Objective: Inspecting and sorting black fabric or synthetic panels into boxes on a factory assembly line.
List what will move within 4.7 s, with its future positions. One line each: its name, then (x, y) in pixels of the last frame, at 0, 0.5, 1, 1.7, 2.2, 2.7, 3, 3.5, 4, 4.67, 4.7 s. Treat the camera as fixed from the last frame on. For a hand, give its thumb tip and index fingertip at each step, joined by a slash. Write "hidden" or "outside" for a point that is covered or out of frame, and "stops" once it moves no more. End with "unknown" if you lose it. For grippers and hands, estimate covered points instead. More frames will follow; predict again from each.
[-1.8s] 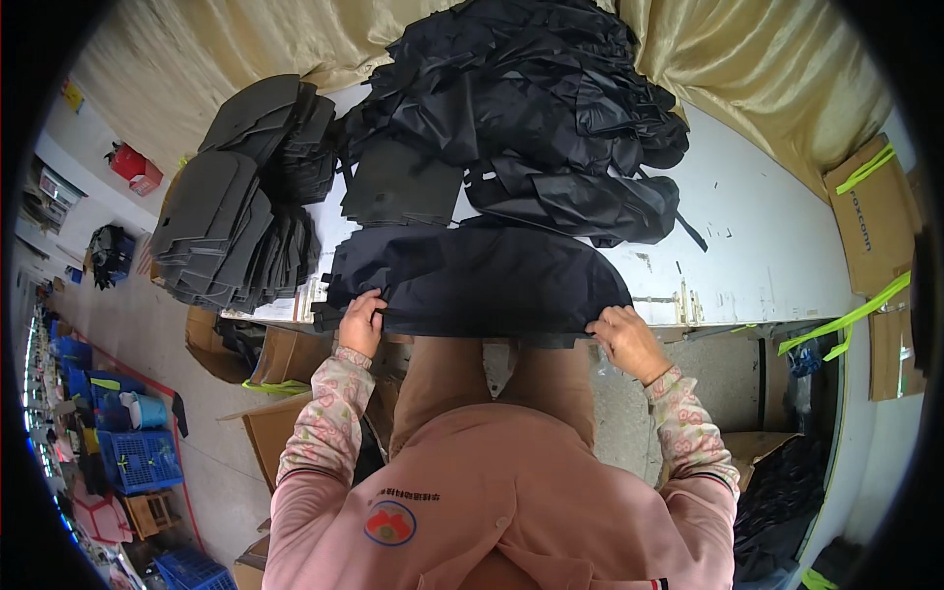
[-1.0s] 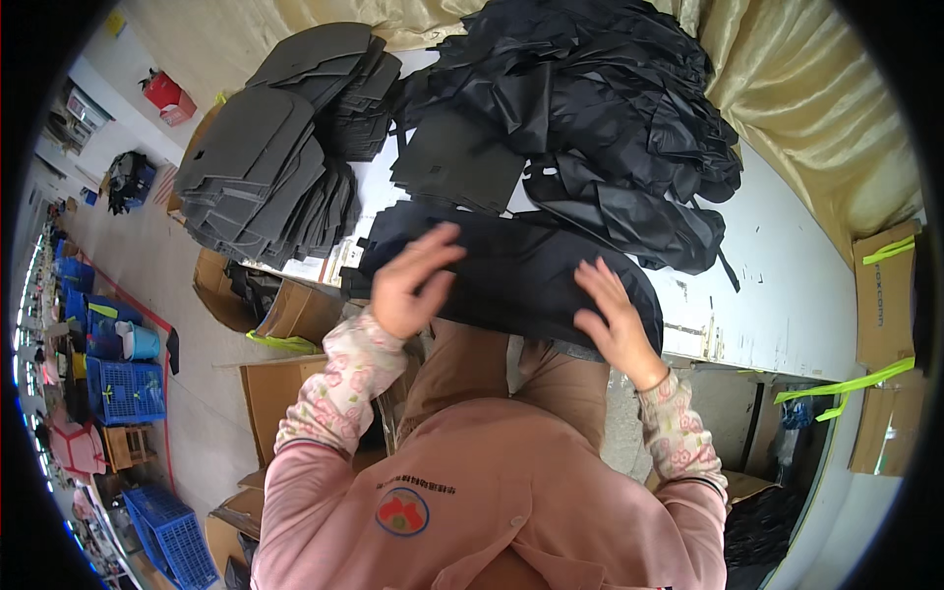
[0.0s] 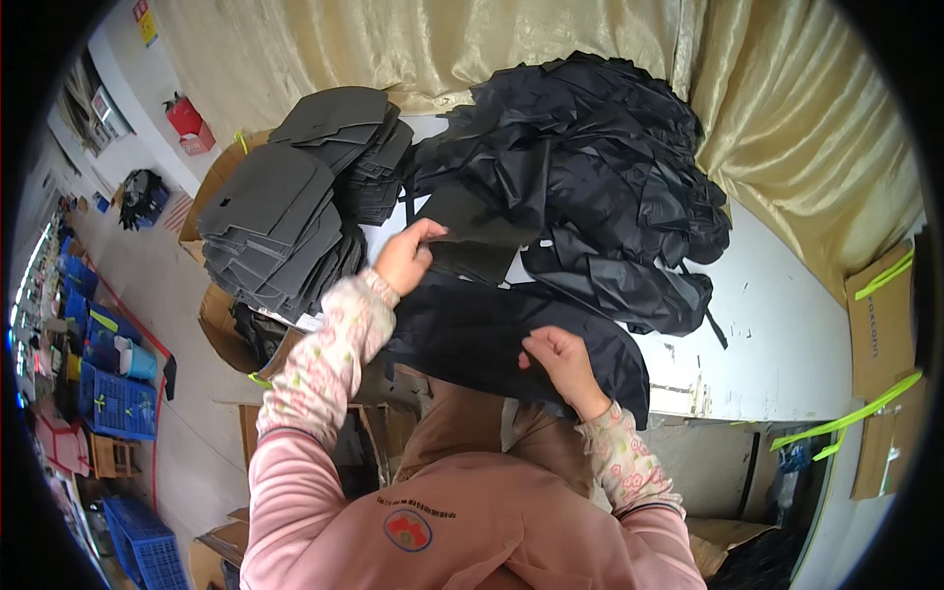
dark gray panel with strap: (479, 217) (555, 304) (562, 305) (593, 363) (579, 363) (582, 363) stops
long black fabric piece: (622, 288) (622, 288) (622, 288) (622, 288) (622, 288) (622, 288) (622, 288) (619, 284) (672, 264) (547, 166) (544, 169)
left hand: (432, 260)/(447, 237) (486, 342)/(513, 307) (467, 342)/(504, 305) (385, 314)/(376, 298) (561, 388)/(573, 383) (564, 394)/(572, 383) (561, 398)/(573, 399) (552, 437)/(585, 399) (568, 402)/(589, 355) (541, 112)/(536, 89) (532, 113)/(528, 91)
right hand: (527, 343)/(521, 344) (517, 327)/(517, 326) (599, 356)/(590, 318) (626, 391)/(633, 380) (625, 385)/(627, 371) (620, 390)/(629, 371) (622, 384)/(632, 369) (669, 333)/(686, 325) (734, 200)/(731, 194) (643, 174)/(645, 104) (628, 195)/(634, 125)

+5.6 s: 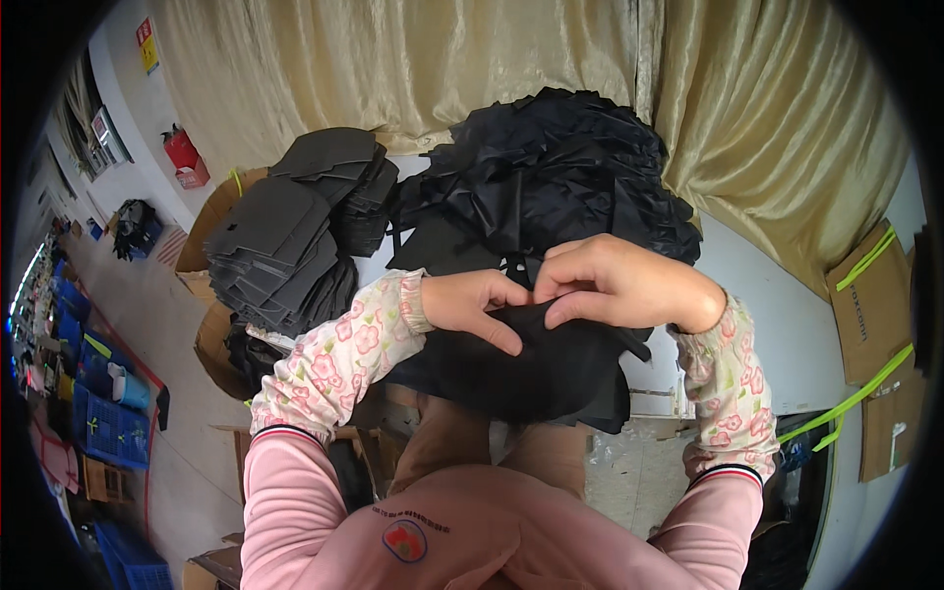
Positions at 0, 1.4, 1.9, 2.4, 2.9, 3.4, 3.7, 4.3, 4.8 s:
long black fabric piece: (524, 354) (502, 351) (485, 346) stops
dark gray panel with strap: (443, 251) (443, 251) (443, 251) (450, 261) (526, 300) (510, 311) (560, 374) stops
left hand: (515, 352)/(544, 328) (416, 368)/(416, 347) (455, 341)/(456, 333) (409, 289)/(418, 271) (464, 339)/(483, 303) (442, 347)/(465, 297) (324, 299)/(318, 291) (527, 431)/(542, 441) (547, 401)/(554, 392)
right hand: (559, 326)/(556, 309) (568, 410)/(568, 391) (509, 343)/(501, 347) (501, 361)/(496, 363) (488, 325)/(483, 318) (565, 344)/(558, 326) (601, 399)/(603, 390) (613, 393)/(611, 387) (610, 396)/(614, 386)

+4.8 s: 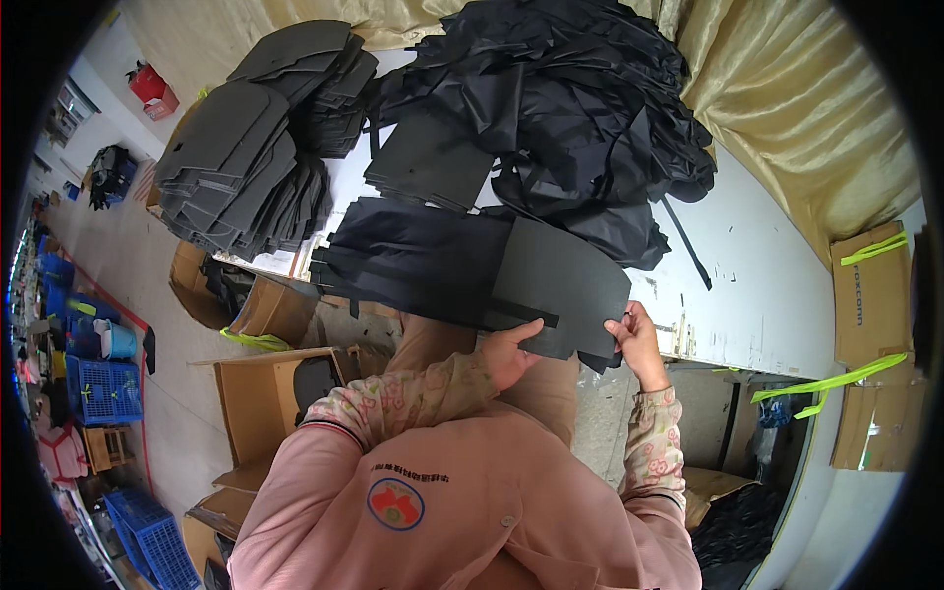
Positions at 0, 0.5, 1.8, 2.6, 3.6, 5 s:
long black fabric piece: (593, 221) (593, 221) (636, 153) (532, 217) (513, 216) (476, 273)
left hand: (540, 323)/(547, 313) (531, 372)/(541, 381) (524, 160)/(509, 84) (458, 195)/(478, 166) (361, 220)/(363, 208) (449, 243)/(478, 230)
right hand: (609, 322)/(613, 311) (605, 323)/(610, 314) (636, 80)/(641, 64) (599, 193)/(604, 177) (651, 270)/(647, 267) (500, 271)/(496, 212)

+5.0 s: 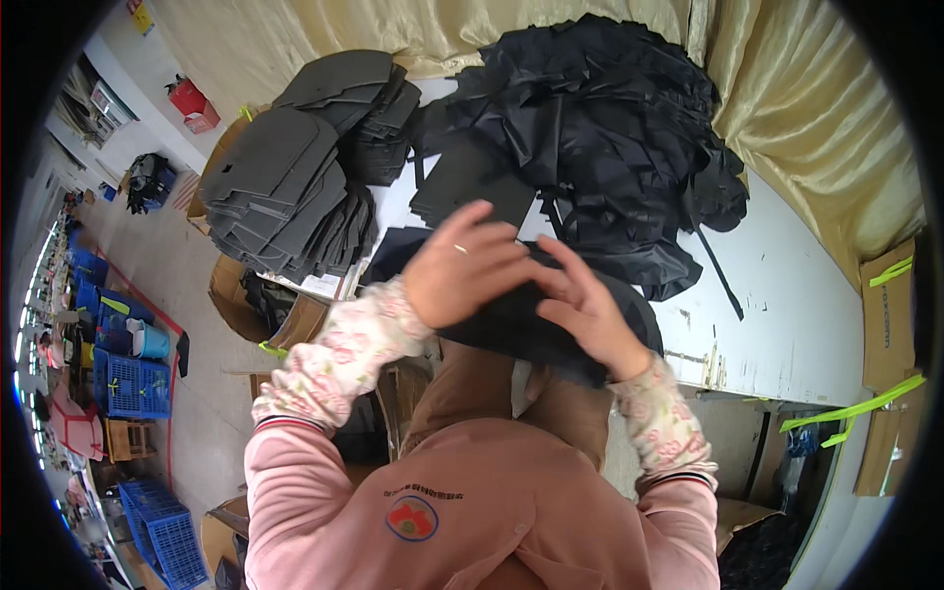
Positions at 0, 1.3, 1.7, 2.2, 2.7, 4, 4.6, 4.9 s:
dark gray panel with strap: (472, 184) (541, 212) (553, 226) (605, 330) (591, 326) (594, 327) stops
left hand: (495, 279)/(523, 268) (485, 267)/(498, 222) (461, 265)/(507, 233) (311, 233)/(303, 223) (522, 389)/(536, 400) (545, 343)/(560, 349) (393, 295)/(391, 301) (404, 285)/(407, 282)
right hand: (544, 307)/(540, 250) (506, 260)/(510, 268) (611, 290)/(596, 248) (631, 361)/(637, 354) (641, 353)/(639, 348) (638, 357)/(643, 347) (636, 362)/(642, 357) (638, 356)/(643, 348)

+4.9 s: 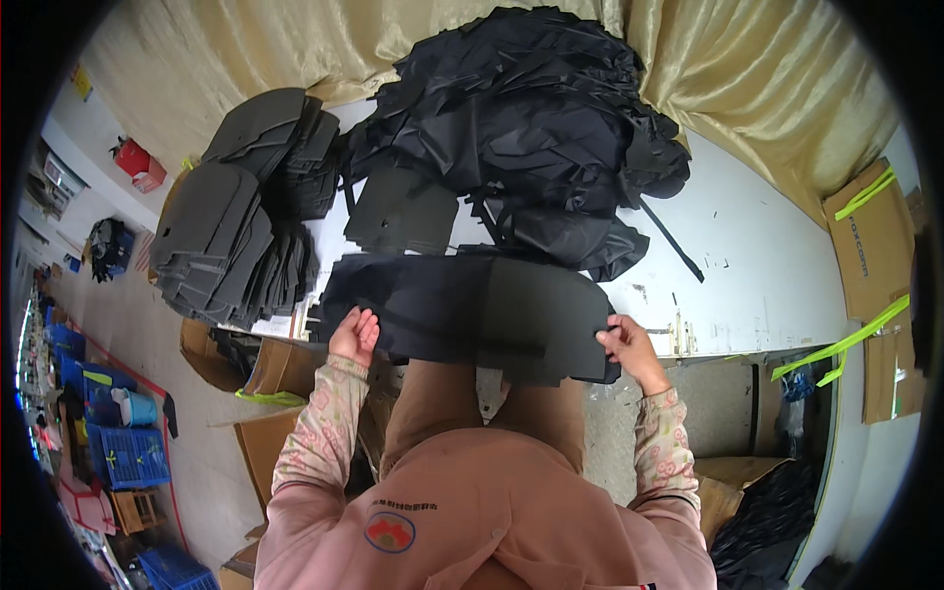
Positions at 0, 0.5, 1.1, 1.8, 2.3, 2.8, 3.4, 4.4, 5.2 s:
long black fabric piece: (572, 236) (559, 231) (569, 168) (476, 296) (489, 318) (519, 303) (477, 256) (464, 310) (464, 310)
dark gray panel with strap: (403, 211) (403, 211) (403, 211) (403, 211) (403, 211) (403, 211) (403, 211) (403, 211) (442, 208)
left hand: (354, 310)/(358, 307) (317, 302)/(325, 295) (429, 160)/(419, 102) (417, 234)/(446, 188) (431, 289)/(469, 235) (437, 307)/(472, 277) (312, 261)/(312, 251) (441, 319)/(442, 312) (389, 257)/(392, 222)
right hand: (599, 339)/(603, 330) (585, 217)/(602, 230) (532, 77)/(534, 75) (560, 273)/(544, 241) (543, 271)/(538, 252) (606, 203)/(608, 178) (659, 291)/(641, 279) (464, 294)/(458, 305) (451, 276)/(453, 280)

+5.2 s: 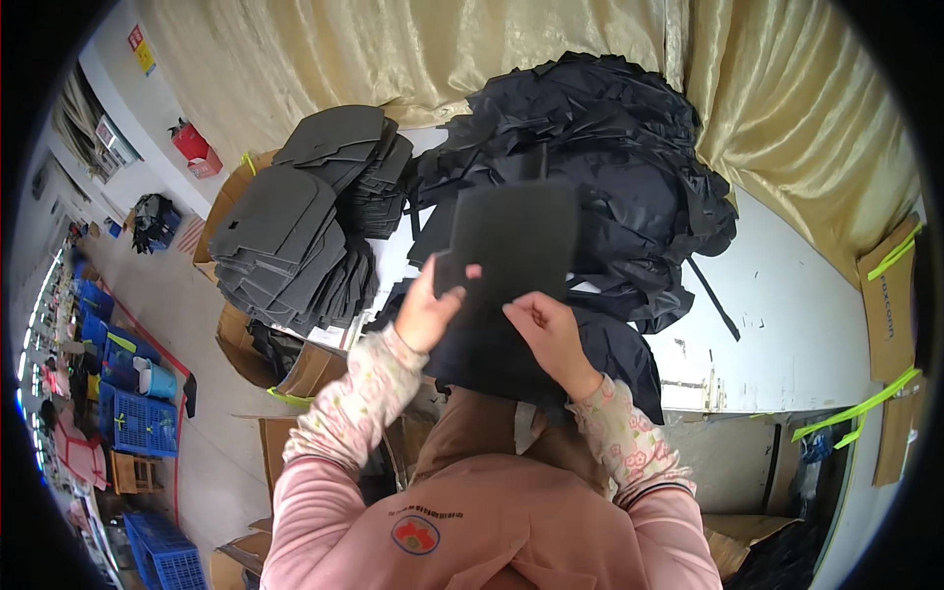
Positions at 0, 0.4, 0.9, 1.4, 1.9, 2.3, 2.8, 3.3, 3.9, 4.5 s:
dark gray panel with strap: (512, 251) (551, 310) (579, 358) (595, 368) stops
long black fabric piece: hidden hidden hidden hidden hidden hidden (633, 305) (658, 271) (561, 208) (579, 321)
left hand: (457, 290)/(464, 257) (466, 332)/(513, 303) (333, 266)/(326, 250) (524, 416)/(538, 423) (579, 392)/(587, 385) (577, 395)/(586, 390) (569, 446)/(600, 398) (573, 423)/(594, 373) (573, 230)/(584, 213) (511, 347)/(520, 350)
right hand: (514, 316)/(515, 320) (546, 356)/(536, 312) (619, 373)/(622, 358) (638, 388)/(641, 376) (641, 389)/(645, 377) (640, 391)/(648, 375) (659, 358)/(667, 354) (681, 223)/(678, 213) (604, 154)/(587, 108) (610, 273)/(607, 274)

